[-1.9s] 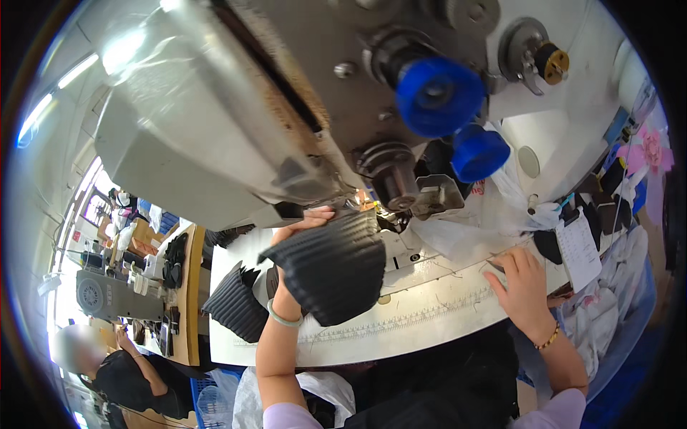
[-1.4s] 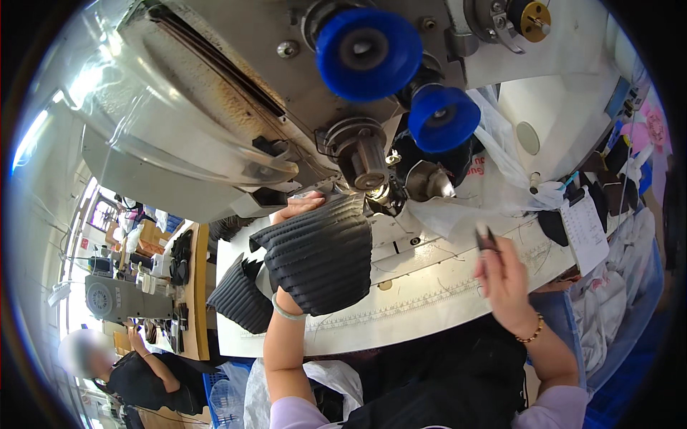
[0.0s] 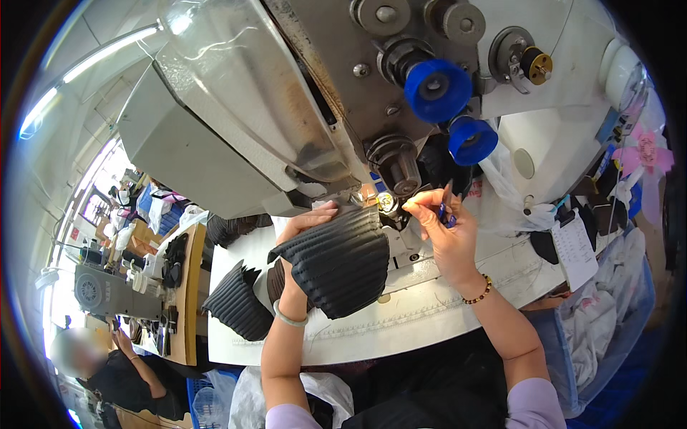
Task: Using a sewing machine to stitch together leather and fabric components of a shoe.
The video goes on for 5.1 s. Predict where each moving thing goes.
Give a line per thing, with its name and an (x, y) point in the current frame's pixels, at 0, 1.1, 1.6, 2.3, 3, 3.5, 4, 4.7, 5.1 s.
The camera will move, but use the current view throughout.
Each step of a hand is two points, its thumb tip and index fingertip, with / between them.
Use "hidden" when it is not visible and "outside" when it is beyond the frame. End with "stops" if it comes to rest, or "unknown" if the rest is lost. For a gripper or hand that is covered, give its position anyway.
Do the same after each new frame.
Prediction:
blue-handled thread snips: (447, 207) hidden hidden (463, 246) (461, 240) (464, 244) (462, 246) (459, 255) (467, 243)
black ribbed shoe panel with brown leather band: (336, 261) (347, 263) (356, 263) (424, 240) (418, 241) (421, 245) (420, 246) (419, 246) (417, 240)
left hand: (333, 232)/(328, 221) (337, 251)/(330, 235) (337, 246)/(331, 233) (384, 267)/(382, 236) (371, 252)/(381, 229) (375, 254)/(385, 234) (369, 249)/(381, 228) (367, 250)/(379, 229) (374, 254)/(377, 229)
right hand: (412, 205)/(410, 204) (392, 165)/(417, 180) (394, 144)/(388, 163) (439, 237)/(406, 208) (430, 242)/(407, 212) (430, 253)/(410, 218) (430, 247)/(412, 218) (435, 246)/(413, 228) (452, 239)/(431, 216)

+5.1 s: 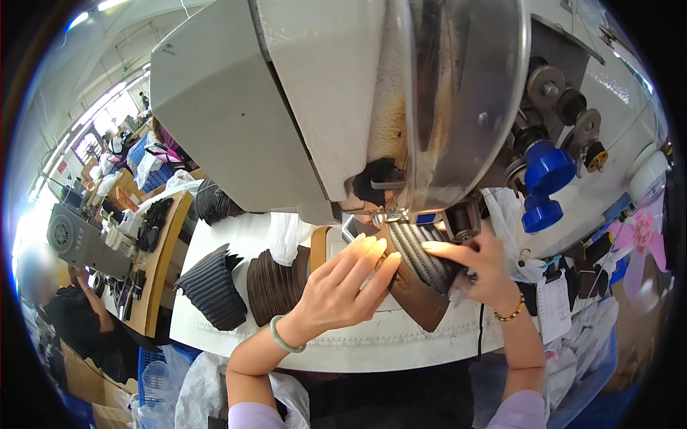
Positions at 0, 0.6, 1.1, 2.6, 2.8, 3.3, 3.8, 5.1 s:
black ribbed shoe panel with brown leather band: (420, 268) (414, 259) (405, 272) (411, 262) (409, 259) (401, 262) (400, 264) (398, 253)
left hand: (375, 272)/(387, 250) (365, 261)/(362, 240) (376, 281)/(384, 263) (376, 277)/(391, 256) (375, 276)/(391, 260) (371, 268)/(386, 246) (363, 279)/(387, 254) (371, 272)/(390, 248)
right hand: (449, 273)/(438, 248) (439, 300)/(449, 286) (411, 279)/(411, 270) (415, 277)/(411, 261) (415, 275)/(410, 263) (411, 263)/(404, 254) (408, 267)/(405, 257) (415, 259)/(405, 251)

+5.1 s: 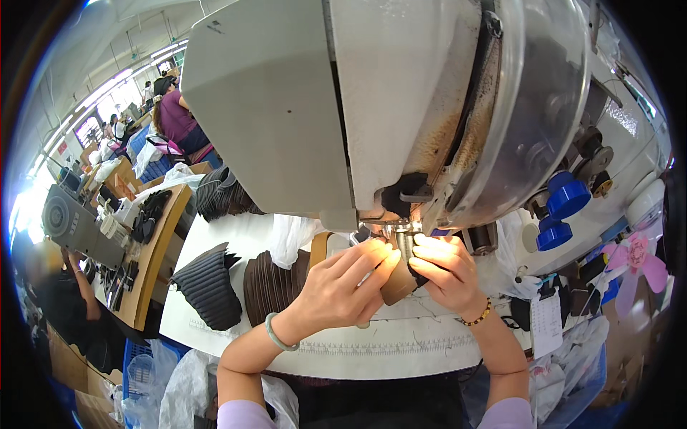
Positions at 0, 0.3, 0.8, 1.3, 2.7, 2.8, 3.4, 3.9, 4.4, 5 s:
black ribbed shoe panel with brown leather band: (401, 263) (403, 255) (403, 257) (402, 256) (406, 245) (403, 245) (415, 246) (412, 247) (414, 240) (416, 238)
left hand: (373, 280)/(395, 258) (371, 268)/(386, 251) (370, 282)/(386, 261) (373, 292)/(393, 269) (375, 269)/(386, 253) (379, 268)/(387, 252) (373, 273)/(389, 255) (370, 275)/(390, 259) (375, 266)/(383, 249) (384, 260)/(383, 250)
right hand: (417, 269)/(409, 261) (415, 269)/(410, 260) (419, 269)/(411, 264) (421, 275)/(412, 264) (408, 266)/(408, 256) (408, 264)/(407, 255) (415, 265)/(433, 236) (412, 268)/(423, 238) (416, 259)/(426, 236) (431, 247)/(435, 232)

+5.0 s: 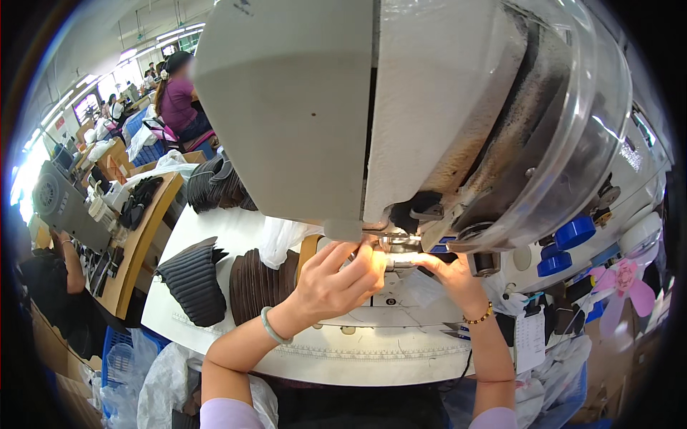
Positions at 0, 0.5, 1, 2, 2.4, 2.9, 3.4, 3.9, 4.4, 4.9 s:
black ribbed shoe panel with brown leather band: (408, 249) (443, 241) (443, 235) (472, 235) (489, 324) (406, 329) (347, 326) (347, 331) (347, 328) (359, 316)
left hand: (375, 269)/(375, 260) (395, 269)/(387, 251) (399, 265)/(390, 250) (399, 266)/(390, 246) (395, 258)/(382, 244) (333, 329)/(320, 292) (326, 326)/(310, 298) (325, 331)/(310, 307) (325, 326)/(313, 305) (333, 343)/(325, 328)
right hand: (422, 258)/(427, 244) (436, 239)/(444, 228) (445, 238)/(446, 218) (476, 225)/(468, 213) (474, 334)/(512, 308) (397, 355)/(425, 319) (354, 338)/(367, 301) (352, 342)/(366, 305) (352, 339)/(364, 306) (360, 341)/(377, 306)

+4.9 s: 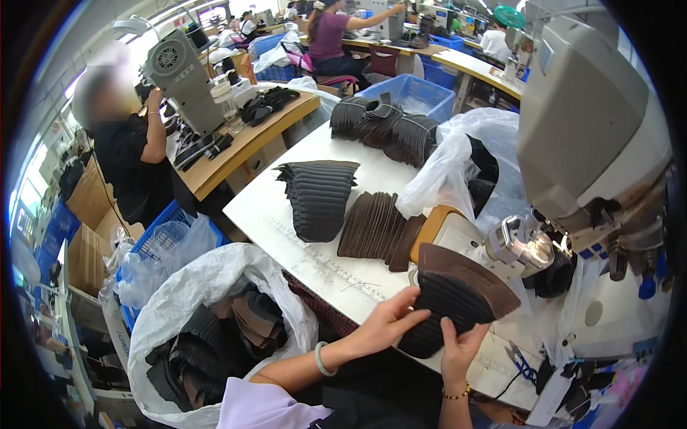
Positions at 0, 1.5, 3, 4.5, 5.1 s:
stack of black ribbed shoe panels: (319, 197) (317, 185) (190, 300) (239, 320) (242, 330)
left hand: (422, 310)/(420, 295) (302, 190)/(282, 165) (160, 293)/(172, 279) (256, 326)/(236, 343) (238, 310)/(223, 305)
right hand: (443, 321)/(473, 296) (436, 323)/(451, 300) (409, 330)/(410, 309) (403, 329)/(397, 324) (400, 334)/(394, 329)

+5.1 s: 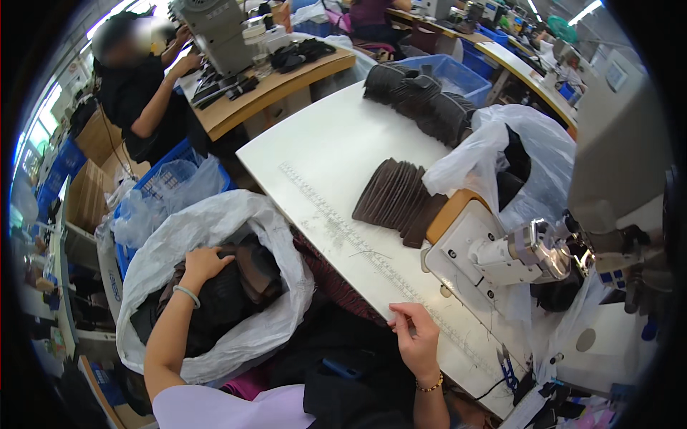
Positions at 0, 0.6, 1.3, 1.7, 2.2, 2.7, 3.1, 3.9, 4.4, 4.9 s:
white woven sack: (215, 290) (215, 290) (219, 278) (260, 273) stops
curved brown leather strip: hidden hidden hidden hidden hidden (421, 209) (434, 217) (503, 277) (497, 265) (495, 281)
black ribbed fabric piece: hidden hidden hidden hidden hidden (567, 300) (552, 329) (523, 305) (563, 307) (529, 294)
left hand: (234, 259)/(219, 252) (255, 248)/(255, 244) (213, 218)/(208, 216) (313, 181)/(301, 181) (412, 185)/(392, 178) (420, 216)/(414, 199) (435, 217)/(431, 220) (499, 278)/(505, 280) (503, 246)/(521, 223) (483, 247)/(526, 250)
right hand: (399, 314)/(395, 307) (454, 329)/(453, 322) (507, 341)/(507, 335) (565, 310)/(570, 302) (536, 314)/(558, 305) (563, 301)/(562, 301) (555, 351)/(562, 333) (521, 320)/(526, 298) (562, 312)/(572, 293) (527, 299)/(532, 291)

